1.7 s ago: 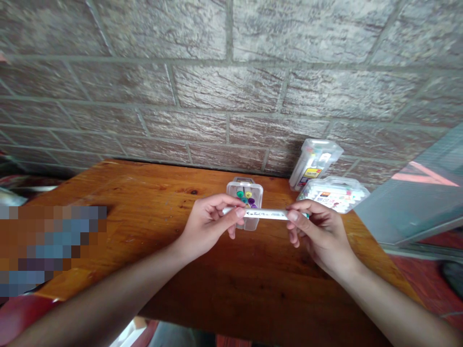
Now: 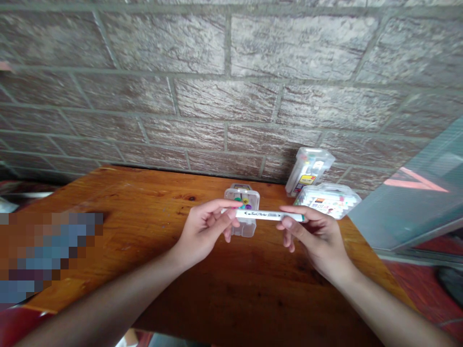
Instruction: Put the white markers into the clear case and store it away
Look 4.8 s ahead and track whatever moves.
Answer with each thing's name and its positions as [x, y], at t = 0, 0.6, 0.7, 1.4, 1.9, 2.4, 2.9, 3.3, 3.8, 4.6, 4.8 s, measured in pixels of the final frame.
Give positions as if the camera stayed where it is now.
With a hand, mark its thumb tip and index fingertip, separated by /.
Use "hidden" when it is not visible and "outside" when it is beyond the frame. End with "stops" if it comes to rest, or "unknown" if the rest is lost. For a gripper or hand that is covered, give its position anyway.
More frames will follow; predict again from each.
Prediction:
white marker with teal end: [264, 215] [262, 224] [261, 225] [263, 225] [264, 223] [262, 220] [261, 218] [262, 214] stops
left hand: [237, 212]/[243, 206] [249, 227]/[245, 222] [250, 228]/[245, 222] [249, 230]/[245, 224] [247, 225]/[246, 219] [243, 221]/[244, 215] [235, 216]/[241, 209] [231, 209]/[235, 204] [226, 204]/[235, 200] [229, 204]/[238, 203] [238, 213]/[239, 208]
right hand: [283, 222]/[280, 209] [275, 230]/[278, 221] [274, 231]/[279, 223] [276, 231]/[279, 223] [281, 226]/[280, 218] [284, 222]/[280, 216] [289, 218]/[287, 216] [295, 214]/[287, 212] [303, 211]/[289, 205] [295, 214]/[287, 210] [288, 218]/[287, 214]

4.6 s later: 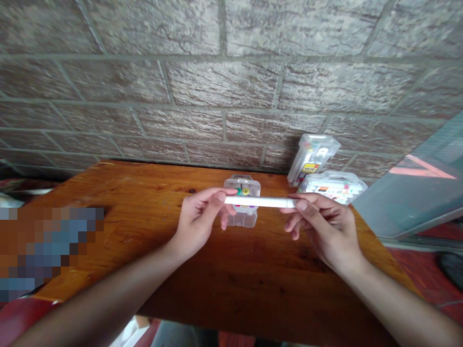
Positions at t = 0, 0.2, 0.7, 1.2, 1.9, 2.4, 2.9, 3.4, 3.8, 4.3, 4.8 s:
white marker with teal end: [263, 201] [265, 205] [264, 213] [264, 212] [263, 207] [263, 202] [263, 201] [262, 202] [261, 205] [263, 213] [264, 211]
left hand: [229, 195]/[238, 194] [239, 204]/[239, 198] [250, 218]/[241, 212] [248, 215]/[241, 210] [238, 204]/[240, 201] [228, 195]/[238, 192] [224, 194]/[237, 192] [225, 194]/[238, 192] [240, 205]/[241, 197] [249, 219]/[244, 210] [247, 216]/[246, 209]
right hand: [298, 203]/[289, 200] [291, 208]/[289, 204] [278, 217]/[286, 211] [278, 217]/[283, 210] [287, 209]/[284, 205] [299, 202]/[286, 195] [303, 202]/[287, 194] [301, 200]/[287, 195] [289, 208]/[283, 202] [278, 219]/[282, 211] [278, 217]/[280, 209]

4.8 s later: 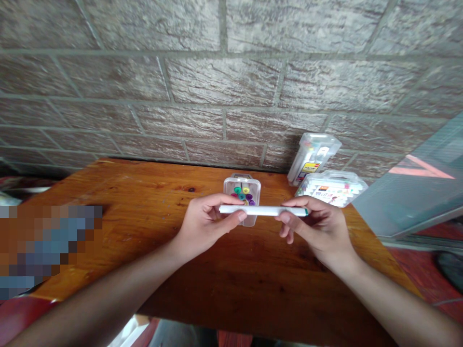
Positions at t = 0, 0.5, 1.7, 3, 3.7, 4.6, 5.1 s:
left hand: [248, 215]/[246, 208] [243, 208]/[246, 202] [228, 195]/[240, 193] [250, 215]/[245, 209] [244, 205]/[246, 202] [246, 213]/[245, 206] [235, 202]/[245, 198]
right hand: [279, 216]/[281, 208] [286, 211]/[284, 207] [306, 203]/[289, 197] [276, 217]/[280, 211] [285, 209]/[283, 207] [283, 213]/[282, 206] [294, 206]/[286, 202]

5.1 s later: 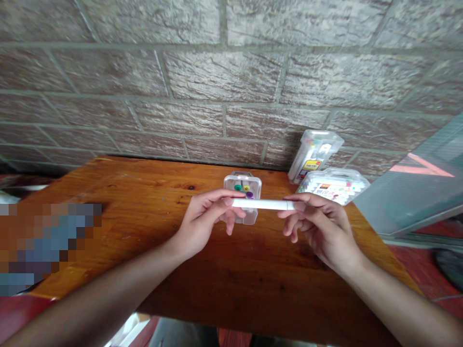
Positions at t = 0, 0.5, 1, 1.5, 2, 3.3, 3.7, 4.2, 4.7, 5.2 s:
left hand: [235, 200]/[246, 196] [225, 196]/[243, 193] [231, 191]/[244, 192] [249, 210]/[247, 205] [237, 195]/[243, 195] [229, 191]/[242, 192] [241, 200]/[246, 197] [244, 204]/[247, 201] [251, 217]/[247, 208] [249, 210]/[249, 200]
right hand: [296, 204]/[287, 200] [304, 202]/[286, 194] [288, 207]/[284, 199] [283, 211]/[283, 210] [294, 200]/[284, 201] [303, 200]/[288, 194] [291, 205]/[284, 196] [287, 208]/[283, 207] [277, 217]/[280, 210] [283, 212]/[279, 198]

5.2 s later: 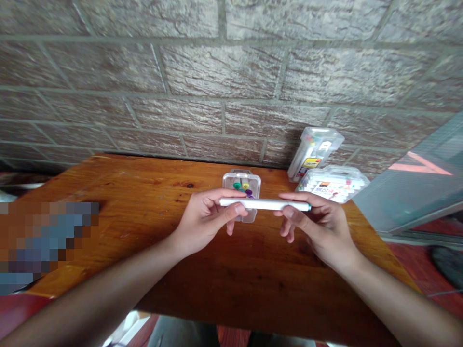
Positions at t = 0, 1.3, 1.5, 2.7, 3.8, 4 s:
left hand: [248, 207]/[248, 197] [245, 204]/[248, 198] [245, 203]/[248, 198] [228, 189]/[240, 185] stops
right hand: [282, 210]/[279, 196] [287, 207]/[284, 202] [289, 206]/[284, 201] [303, 195]/[289, 190] [306, 194]/[291, 190] [307, 193]/[292, 191]

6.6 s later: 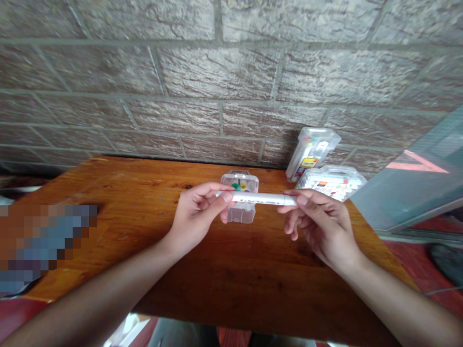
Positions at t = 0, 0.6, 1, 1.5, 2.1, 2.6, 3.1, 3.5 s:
white marker with teal end: [262, 199] [263, 196] [263, 196] [262, 199] [263, 206] stops
left hand: [232, 195]/[236, 193] [223, 190]/[235, 186] [222, 190]/[235, 185] [231, 193]/[237, 190] [245, 209]/[239, 203] [244, 208]/[238, 204] [241, 203]/[239, 201] [244, 212]/[241, 204]
right hand: [298, 197]/[286, 195] [305, 193]/[295, 192] [307, 191]/[294, 191] [301, 194]/[288, 195] [280, 209]/[282, 202] [280, 209]/[281, 207] [286, 207]/[281, 203] [280, 209]/[280, 205]

